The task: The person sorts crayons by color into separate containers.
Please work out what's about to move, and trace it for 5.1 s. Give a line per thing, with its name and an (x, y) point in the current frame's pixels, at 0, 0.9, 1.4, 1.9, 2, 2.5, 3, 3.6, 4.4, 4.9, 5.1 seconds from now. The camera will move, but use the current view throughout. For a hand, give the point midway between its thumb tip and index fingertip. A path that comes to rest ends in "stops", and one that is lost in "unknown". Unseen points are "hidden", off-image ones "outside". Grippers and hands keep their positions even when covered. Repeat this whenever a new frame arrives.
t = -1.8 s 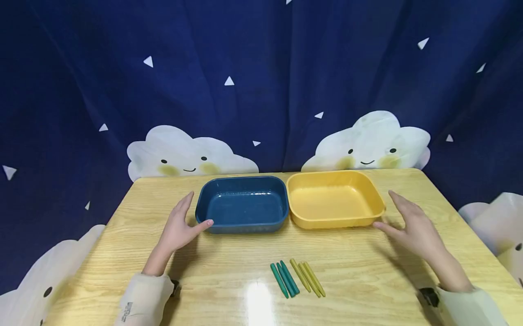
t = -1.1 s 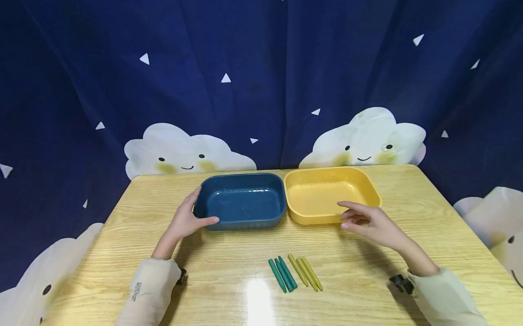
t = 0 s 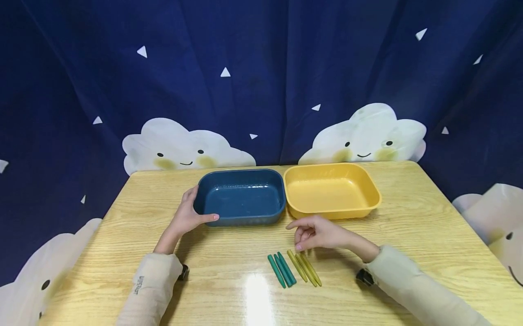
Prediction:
green crayon: (287, 268) (287, 268) (287, 267) (289, 265) (289, 265) (287, 263) (284, 244) (282, 216) (274, 192) (267, 183) (264, 180)
right hand: (294, 238) (286, 258) (285, 263) (287, 265) (288, 265) (286, 255) (284, 232) (284, 205) (275, 182) (267, 173) (262, 170)

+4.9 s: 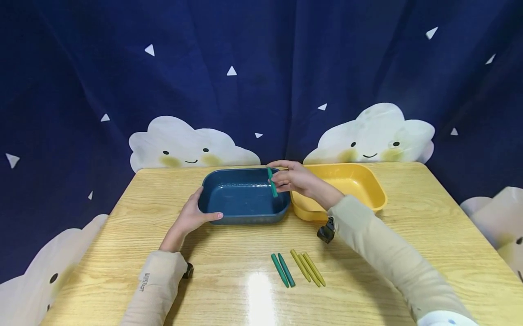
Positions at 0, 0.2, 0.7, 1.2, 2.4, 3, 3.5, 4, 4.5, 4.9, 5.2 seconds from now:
green crayon: (272, 183) (269, 180) (259, 171) (247, 170) (228, 182) (231, 194) (228, 200) stops
right hand: (272, 172) (267, 169) (257, 161) (245, 160) (227, 176) (229, 187) (230, 181) (234, 166) (243, 164) (252, 172) (260, 177)

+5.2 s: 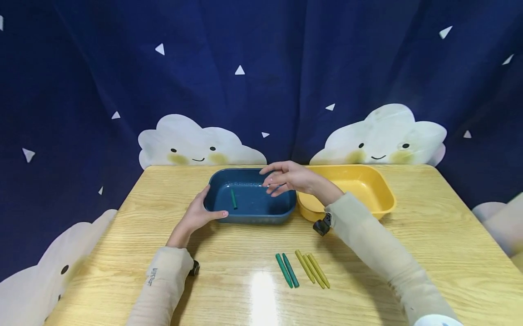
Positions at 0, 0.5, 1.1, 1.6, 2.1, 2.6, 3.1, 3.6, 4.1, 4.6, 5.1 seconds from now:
green crayon: (290, 270) (290, 270) (290, 270) (290, 270) (290, 270) (290, 270) (290, 270) (293, 269) (291, 269) (291, 256) (291, 239)
right hand: (266, 177) (277, 192) (287, 215) (292, 237) (292, 253) (290, 260) (290, 264) (294, 266) (291, 262) (291, 250) (288, 233)

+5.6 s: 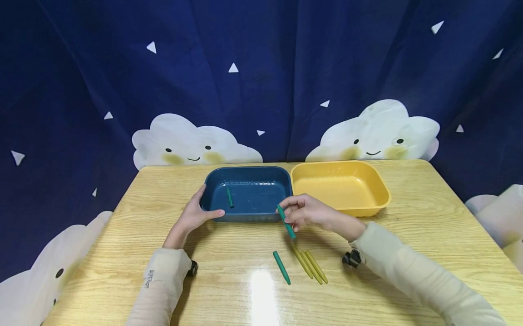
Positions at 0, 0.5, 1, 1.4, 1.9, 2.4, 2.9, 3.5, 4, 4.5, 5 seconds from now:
green crayon: (286, 223) (281, 205) (274, 190) (267, 181) (257, 171) (246, 170) (240, 166) (236, 174) (236, 180) (236, 188) (236, 195)
right hand: (282, 216) (276, 198) (272, 184) (266, 175) (255, 166) (245, 165) (238, 162) (235, 170) (236, 177) (237, 185) (237, 180)

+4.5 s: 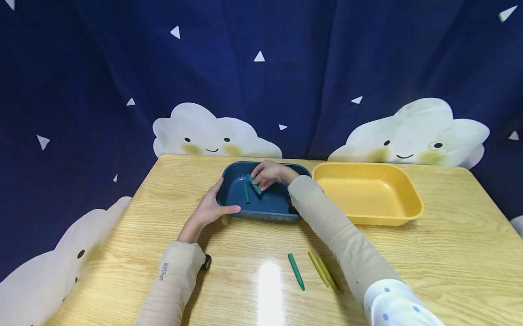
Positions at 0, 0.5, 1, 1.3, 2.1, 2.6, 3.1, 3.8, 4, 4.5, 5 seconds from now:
right hand: (255, 181) (255, 176) (253, 167) (254, 168) (267, 174) (278, 186) (288, 213) (295, 249) (295, 258) (296, 263) (299, 263)

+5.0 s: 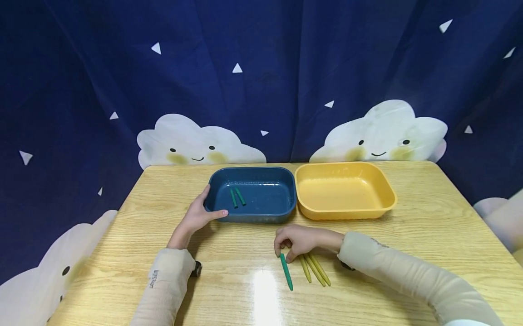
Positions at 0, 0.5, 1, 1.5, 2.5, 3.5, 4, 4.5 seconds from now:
green crayon: (287, 272) (283, 270) (280, 259) (276, 243) (271, 214) (265, 193) (265, 184) (262, 179)
right hand: (285, 259) (289, 258) (286, 248) (285, 233) (281, 204) (273, 181) (268, 170) (263, 165)

